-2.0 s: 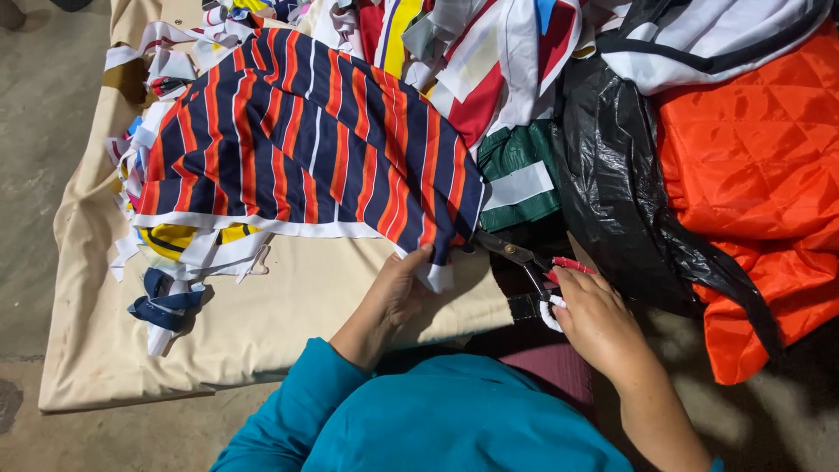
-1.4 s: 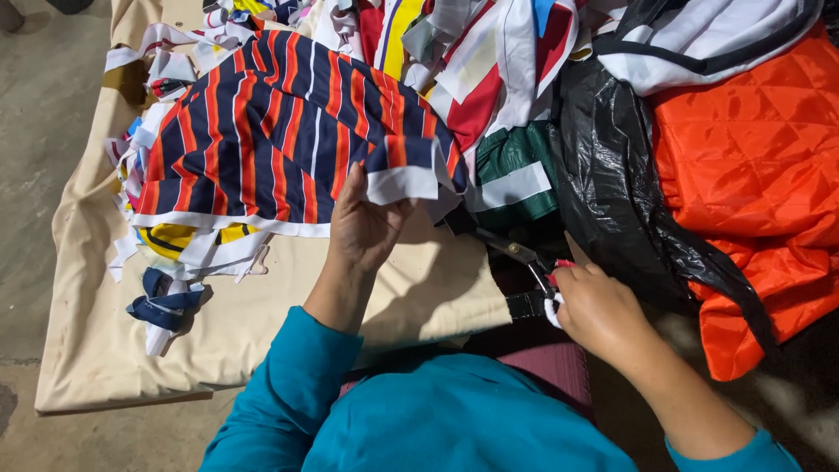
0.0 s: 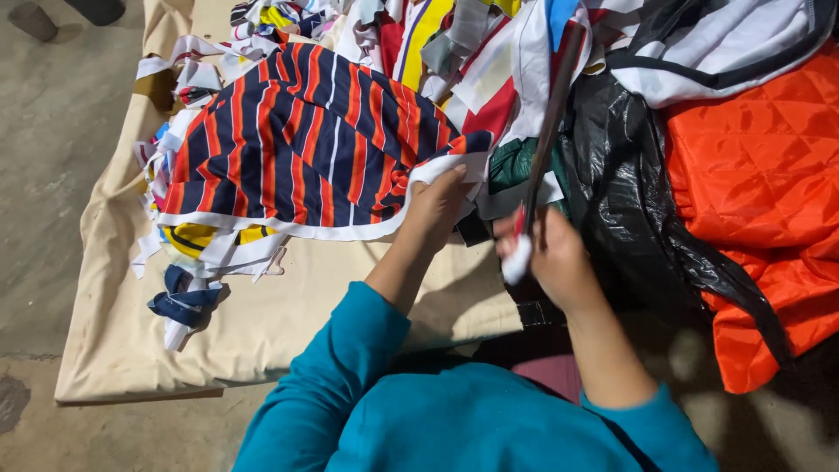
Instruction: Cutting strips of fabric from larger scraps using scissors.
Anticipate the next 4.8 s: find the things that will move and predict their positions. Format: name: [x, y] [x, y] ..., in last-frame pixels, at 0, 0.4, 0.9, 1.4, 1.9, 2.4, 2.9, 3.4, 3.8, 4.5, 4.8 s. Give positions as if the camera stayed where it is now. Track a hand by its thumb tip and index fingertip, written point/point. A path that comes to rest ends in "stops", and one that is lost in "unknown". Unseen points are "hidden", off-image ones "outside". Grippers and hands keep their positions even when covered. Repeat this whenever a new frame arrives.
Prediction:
navy and orange striped fabric: [315, 142] [305, 141] [296, 135] [289, 134] [283, 138] [289, 136] stops
scissors with red and white handles: [540, 164] [462, 88] [469, 102] [478, 121] [464, 185] [452, 190] [455, 187] [448, 187] stops
left hand: [467, 166]/[467, 154] [449, 139]/[450, 134] [398, 135]/[422, 129] [379, 126]/[408, 118] [352, 93]/[384, 85] [352, 95]/[374, 90] [376, 106]/[402, 99] [385, 107]/[403, 104] [372, 112]/[391, 108] [390, 120]/[392, 117] [378, 116]/[384, 115]
right hand: [503, 243]/[512, 222] [444, 147]/[453, 131] [450, 154]/[463, 139] [487, 146]/[470, 161] [487, 212]/[476, 223] [472, 225]/[470, 234] [469, 220]/[461, 225] [456, 220]/[453, 225] [451, 217]/[455, 225] [448, 220]/[455, 238] [449, 220]/[456, 235]

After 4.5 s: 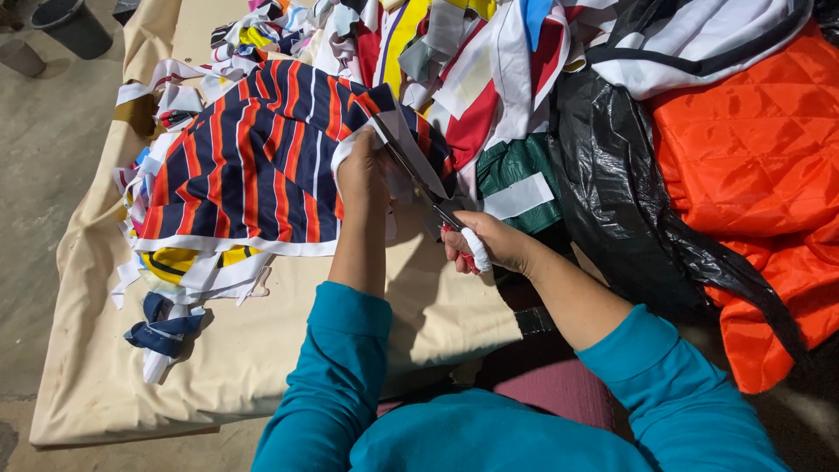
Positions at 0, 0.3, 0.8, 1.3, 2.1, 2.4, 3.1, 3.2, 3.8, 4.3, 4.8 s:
left hand: [371, 133]/[373, 130] [359, 129]/[365, 128] [365, 121]/[374, 118] [372, 124]/[382, 120] [379, 127]/[385, 122] [375, 130]/[379, 125] [384, 131]/[382, 129] [388, 134]/[384, 130] [348, 121]/[363, 138] [361, 135]/[376, 137] [378, 122]/[371, 131]
right hand: [436, 231]/[445, 248] [437, 231]/[446, 245] [437, 232]/[445, 248] [438, 233]/[445, 240] [432, 245]/[445, 241] [432, 243]/[444, 242] [431, 249]/[445, 241] [430, 249]/[448, 242] [429, 240]/[445, 246] [431, 244]/[445, 256] [436, 228]/[446, 242]

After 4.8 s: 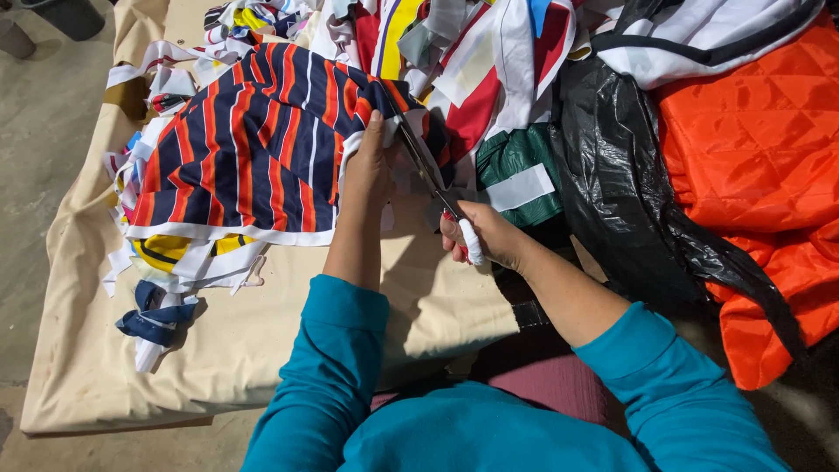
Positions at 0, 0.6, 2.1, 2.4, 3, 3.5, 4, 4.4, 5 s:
left hand: [377, 108]/[369, 117] [374, 112]/[368, 129] [376, 123]/[386, 121] [383, 120]/[392, 120] [385, 121]/[390, 127] [355, 126]/[380, 129] [364, 128]/[370, 144] [385, 116]/[385, 119] [368, 87]/[377, 108]

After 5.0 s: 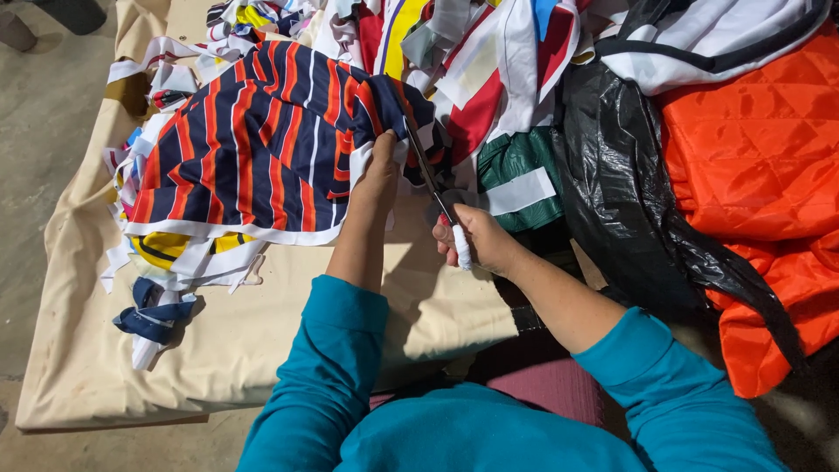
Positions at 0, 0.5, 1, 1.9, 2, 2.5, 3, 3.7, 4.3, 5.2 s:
scissors with red and white handles: [434, 191] [431, 199] [432, 196] [423, 202] [423, 202] [423, 205] [421, 208] [428, 200] stops
left hand: [371, 88]/[380, 109] [358, 119]/[373, 126] [372, 116]/[370, 124] [350, 115]/[356, 107] [353, 115]/[358, 109] [337, 112]/[345, 107] [361, 142]/[306, 117] [328, 115]/[371, 97] [333, 111]/[364, 96] [343, 107]/[360, 98]
right hand: [429, 226]/[439, 232] [425, 229]/[433, 240] [432, 225]/[432, 233] [421, 244]/[432, 244] [421, 245]/[432, 243] [421, 243]/[433, 246] [418, 252]/[429, 249] [429, 233]/[429, 237] stops

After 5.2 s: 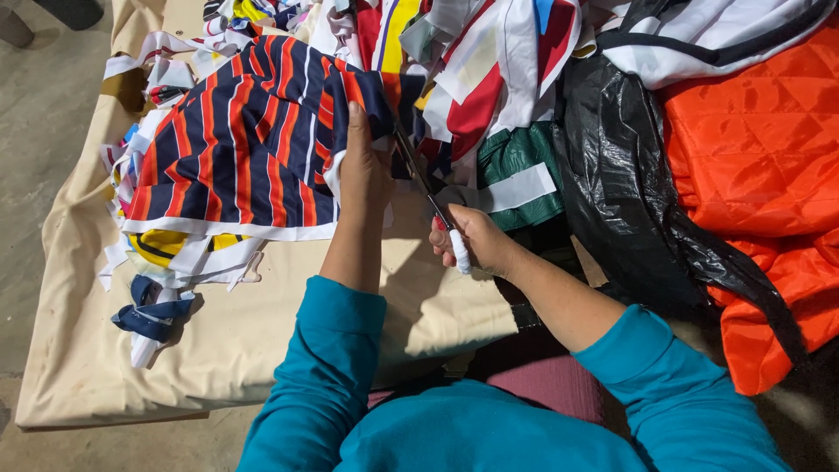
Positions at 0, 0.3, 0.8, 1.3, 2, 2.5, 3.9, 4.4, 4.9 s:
left hand: [341, 102]/[358, 93] [343, 106]/[344, 101] [365, 114]/[389, 96] [362, 109]/[392, 97] [367, 117]/[401, 142] [323, 98]/[348, 110] [372, 125]/[382, 109] [379, 125]/[387, 112] [319, 107]/[345, 103]

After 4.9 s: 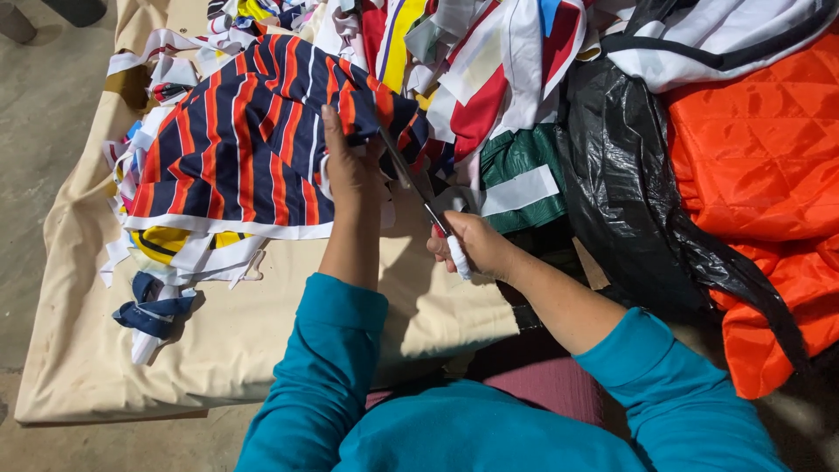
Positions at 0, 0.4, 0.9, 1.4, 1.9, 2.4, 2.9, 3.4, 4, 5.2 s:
left hand: [323, 106]/[348, 102] [339, 115]/[345, 114] [341, 109]/[356, 108] [338, 108]/[373, 102] [330, 108]/[370, 94] [322, 133]/[350, 106] [358, 114]/[383, 98] [355, 122]/[382, 103] [344, 128]/[374, 109] [377, 123]/[380, 112]
right hand: [419, 240]/[432, 244] [417, 248]/[428, 249] [417, 250]/[430, 251] [420, 250]/[431, 251] [419, 252]/[426, 251] [428, 248]/[425, 253] [430, 233]/[427, 241] [433, 230]/[431, 240] [425, 230]/[436, 243] [431, 223]/[430, 233]

